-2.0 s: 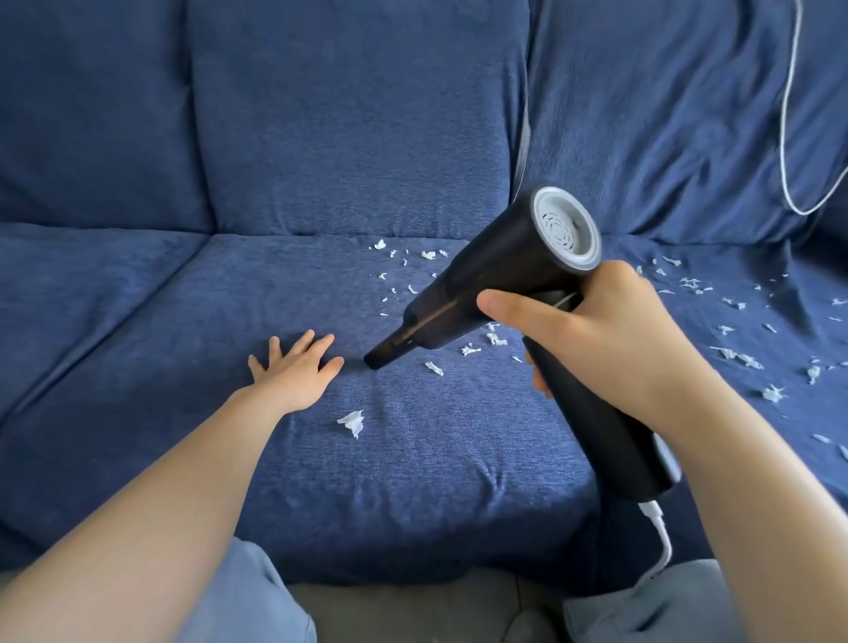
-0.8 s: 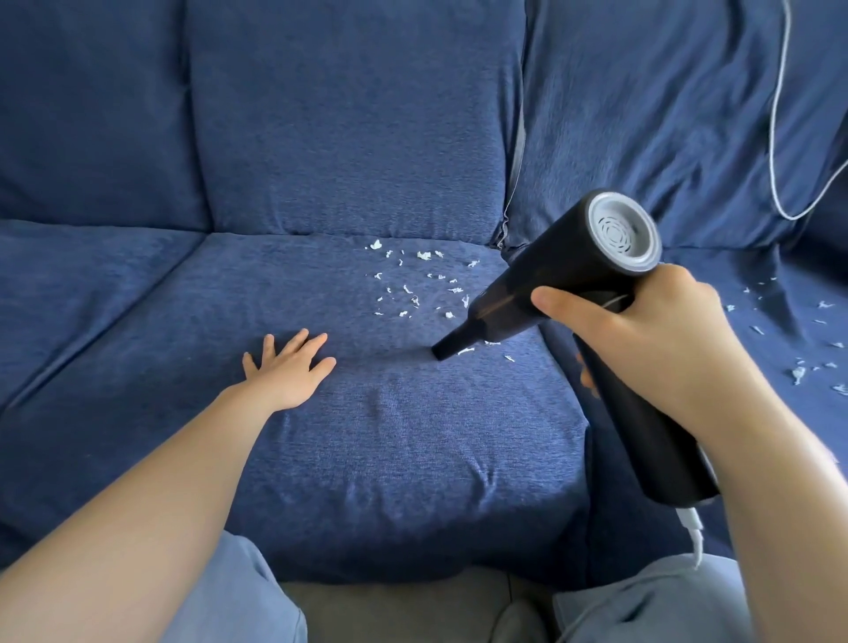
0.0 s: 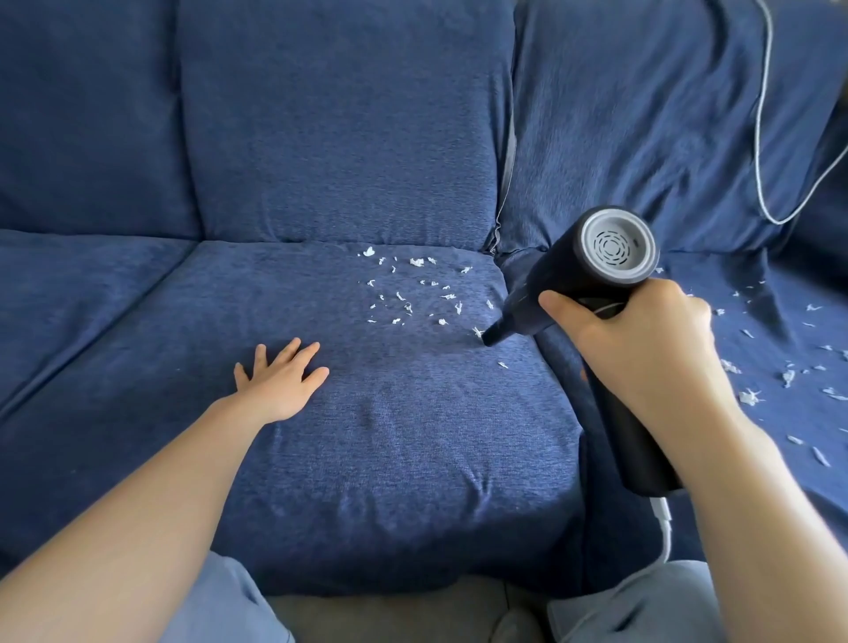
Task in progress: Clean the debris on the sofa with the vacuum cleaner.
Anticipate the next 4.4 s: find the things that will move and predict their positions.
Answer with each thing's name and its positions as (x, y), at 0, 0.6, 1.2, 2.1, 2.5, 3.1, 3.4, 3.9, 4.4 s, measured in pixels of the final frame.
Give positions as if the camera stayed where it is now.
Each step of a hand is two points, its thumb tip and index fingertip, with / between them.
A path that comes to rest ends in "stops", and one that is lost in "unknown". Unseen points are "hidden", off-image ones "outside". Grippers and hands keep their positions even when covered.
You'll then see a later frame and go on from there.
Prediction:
black handheld vacuum cleaner: (592, 289) (531, 286) (483, 254) (425, 242) (405, 237) (413, 216) (401, 217) (420, 217) (459, 219)
left hand: (323, 365)/(314, 341) (325, 365)/(316, 340) (352, 327)/(346, 309) (348, 328)/(345, 310) (348, 327)/(346, 309) (349, 324)/(345, 302) stops
right hand: (539, 289)/(600, 325) (496, 281)/(532, 322) (453, 249)/(486, 283) (403, 242)/(429, 273) (383, 237)/(408, 264) (392, 213)/(416, 237) (378, 214)/(402, 242) (399, 213)/(428, 237) (436, 216)/(459, 248)

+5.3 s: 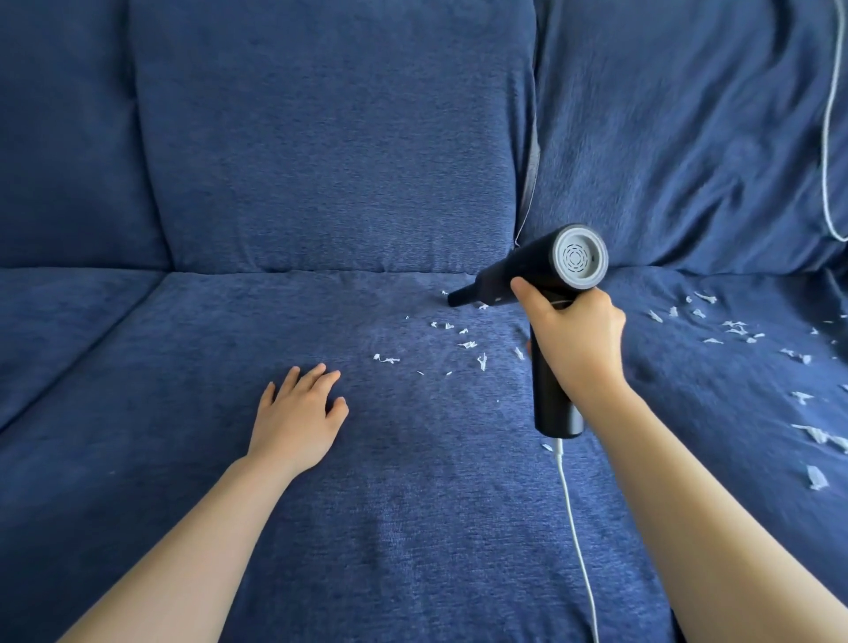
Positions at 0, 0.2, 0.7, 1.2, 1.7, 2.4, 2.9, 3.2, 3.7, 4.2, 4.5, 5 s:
black handheld vacuum cleaner: (547, 278) (526, 268) (537, 282) (499, 293) (523, 302) (540, 328) (635, 330) (665, 327) (622, 319) (620, 307) (609, 300) (661, 322)
left hand: (338, 392)/(335, 363) (337, 391)/(334, 363) (337, 393)/(336, 365) (335, 401)/(332, 372) (336, 403)/(333, 374) (336, 414)/(333, 384) (372, 406)/(366, 377) (403, 406)/(397, 376) (402, 408)/(397, 377) (411, 403)/(401, 375) stops
right hand: (519, 273)/(542, 311) (496, 262)/(518, 298) (508, 280)/(543, 308) (467, 288)/(501, 322) (486, 302)/(529, 328) (497, 331)/(554, 383) (604, 337)/(624, 375) (637, 325)/(647, 371) (591, 312)/(604, 361) (594, 297)/(602, 345) (584, 289)/(596, 327) (628, 315)/(657, 350)

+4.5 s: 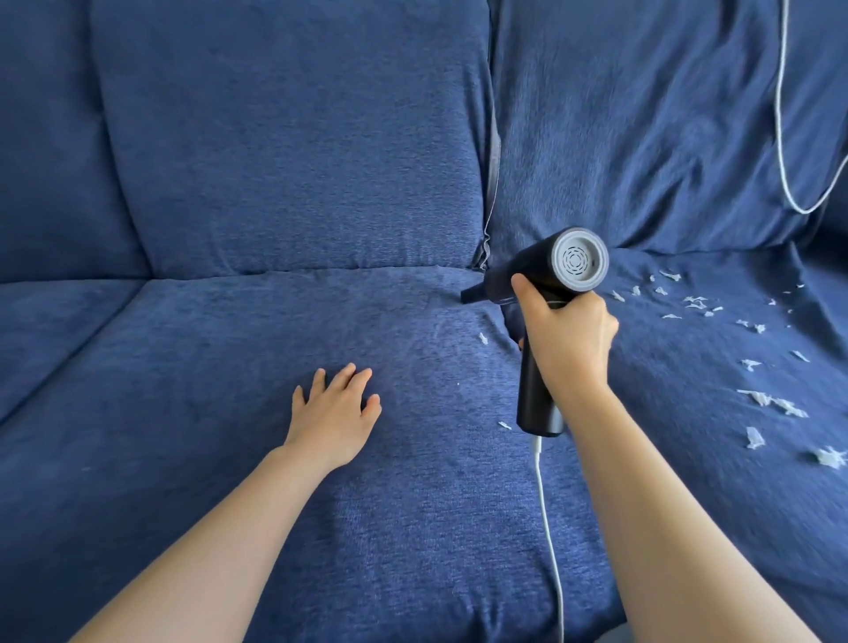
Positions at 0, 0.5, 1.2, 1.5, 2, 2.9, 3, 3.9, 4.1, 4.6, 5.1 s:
black handheld vacuum cleaner: (547, 278) (583, 294) (600, 316) (595, 307) (661, 348) (821, 326) (790, 300) (715, 279) (733, 285) (816, 278) (787, 251)
left hand: (372, 391)/(366, 363) (372, 393)/(366, 365) (382, 408)/(372, 376) (383, 408)/(373, 376) (394, 404)/(383, 372) (517, 419)/(518, 383) (529, 412)/(530, 380) (500, 390)/(505, 377) (502, 383)/(513, 366) (615, 377)/(621, 344) (655, 351)/(665, 331)
right hand: (521, 269)/(540, 306) (550, 289)/(586, 322) (546, 325)/(616, 370) (540, 319)/(603, 354) (611, 361)/(684, 418) (764, 324)/(805, 379) (740, 294)/(772, 341) (679, 277)/(725, 296) (692, 281)/(737, 303) (775, 273)/(803, 311) (758, 245)/(767, 291)

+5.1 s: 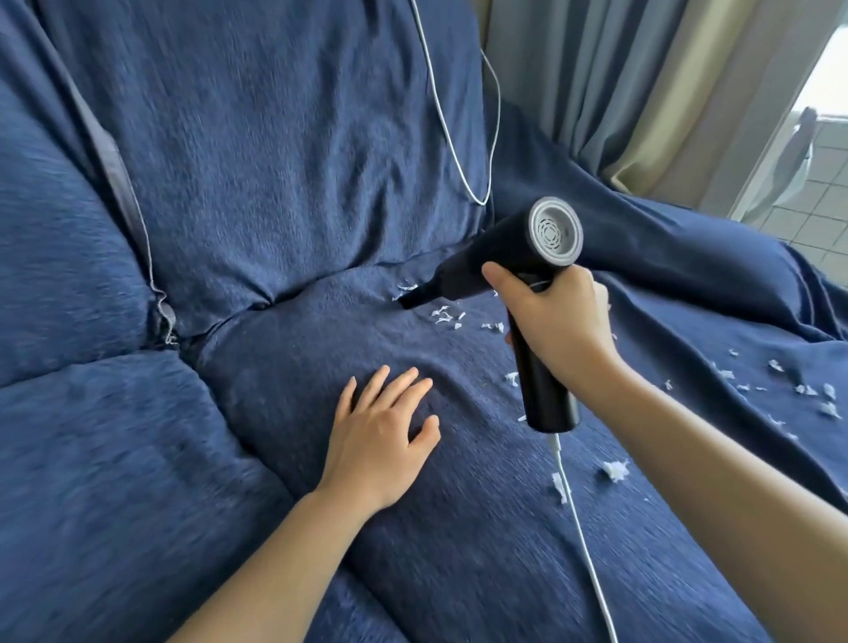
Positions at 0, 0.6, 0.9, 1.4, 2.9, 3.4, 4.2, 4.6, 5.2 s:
black handheld vacuum cleaner: (518, 261) (493, 233) (543, 227) (610, 224) (609, 244) (621, 254) (700, 268) (713, 276) (762, 260)
left hand: (433, 415)/(430, 370) (431, 413)/(430, 369) (430, 412)/(429, 371) (430, 412)/(429, 373) (431, 418)/(428, 375) (429, 419)/(426, 377) (428, 426)/(420, 384) (430, 430)/(421, 384) (468, 441)/(453, 386)
right hand: (491, 259)/(514, 310) (467, 231)/(491, 268) (516, 226)/(541, 265) (583, 217)/(596, 254) (577, 242)/(595, 288) (586, 254)/(614, 302) (661, 264)/(684, 317) (681, 269)/(695, 319) (725, 253)/(735, 301)

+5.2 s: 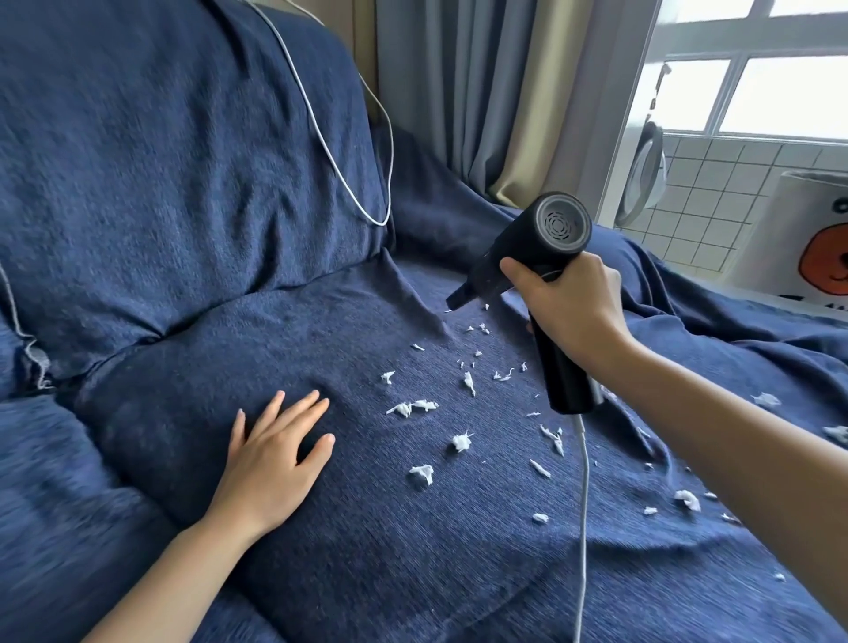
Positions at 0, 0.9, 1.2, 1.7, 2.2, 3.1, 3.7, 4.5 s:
black handheld vacuum cleaner: (537, 256) (576, 260) (573, 268) (579, 275) (546, 283) (632, 317) (680, 304) (585, 286)
left hand: (327, 435)/(328, 391) (335, 433)/(334, 393) (333, 436)/(332, 396) (329, 450)/(328, 404) (329, 459)/(326, 409) (345, 465)/(341, 422) (357, 475)/(356, 428) (362, 471)/(362, 418)
right hand: (509, 253)/(528, 289) (546, 257)/(567, 289) (544, 265)/(566, 296) (548, 275)/(576, 315) (516, 285)/(546, 334) (591, 321)/(637, 377) (638, 306)/(660, 338) (560, 285)/(581, 305)

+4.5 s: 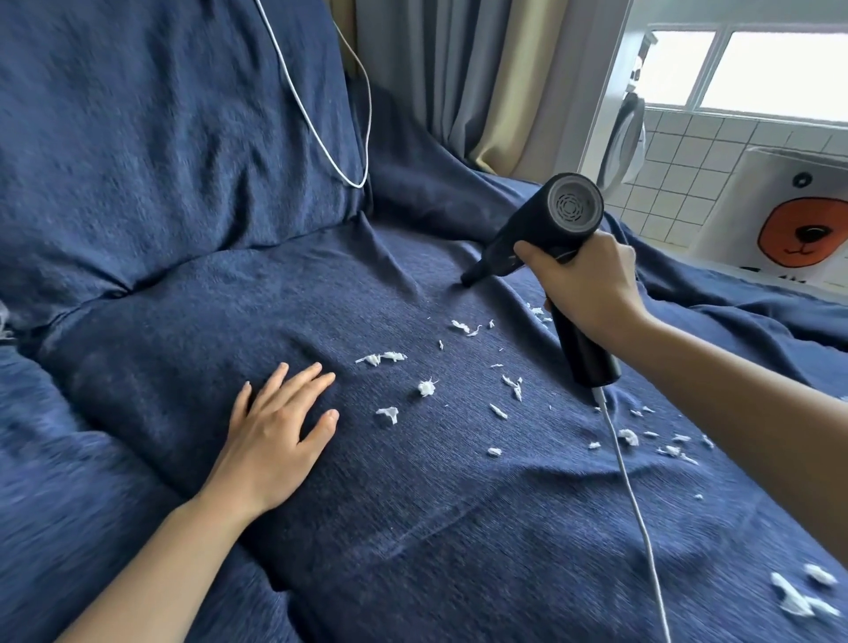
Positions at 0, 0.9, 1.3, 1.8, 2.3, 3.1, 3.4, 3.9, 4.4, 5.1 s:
black handheld vacuum cleaner: (546, 239) (576, 271) (615, 288) (683, 293) (662, 290) (770, 316) (789, 324) (767, 327) (765, 381) outside
left hand: (329, 411)/(332, 366) (329, 413)/(329, 372) (325, 420)/(324, 378) (323, 431)/(320, 386) (323, 429)/(320, 385) (347, 468)/(337, 408) (348, 473)/(337, 410) (348, 472)/(337, 413) (348, 473)/(337, 411) (360, 489)/(350, 420)
right hand: (521, 237)/(542, 258) (531, 284)/(562, 331) (563, 305)/(609, 362) (634, 296)/(679, 342) (612, 294)/(641, 347) (711, 321)/(746, 374) (723, 331)/(768, 380) (696, 346)/(753, 434) (677, 413)/(754, 494) (794, 384)/outside

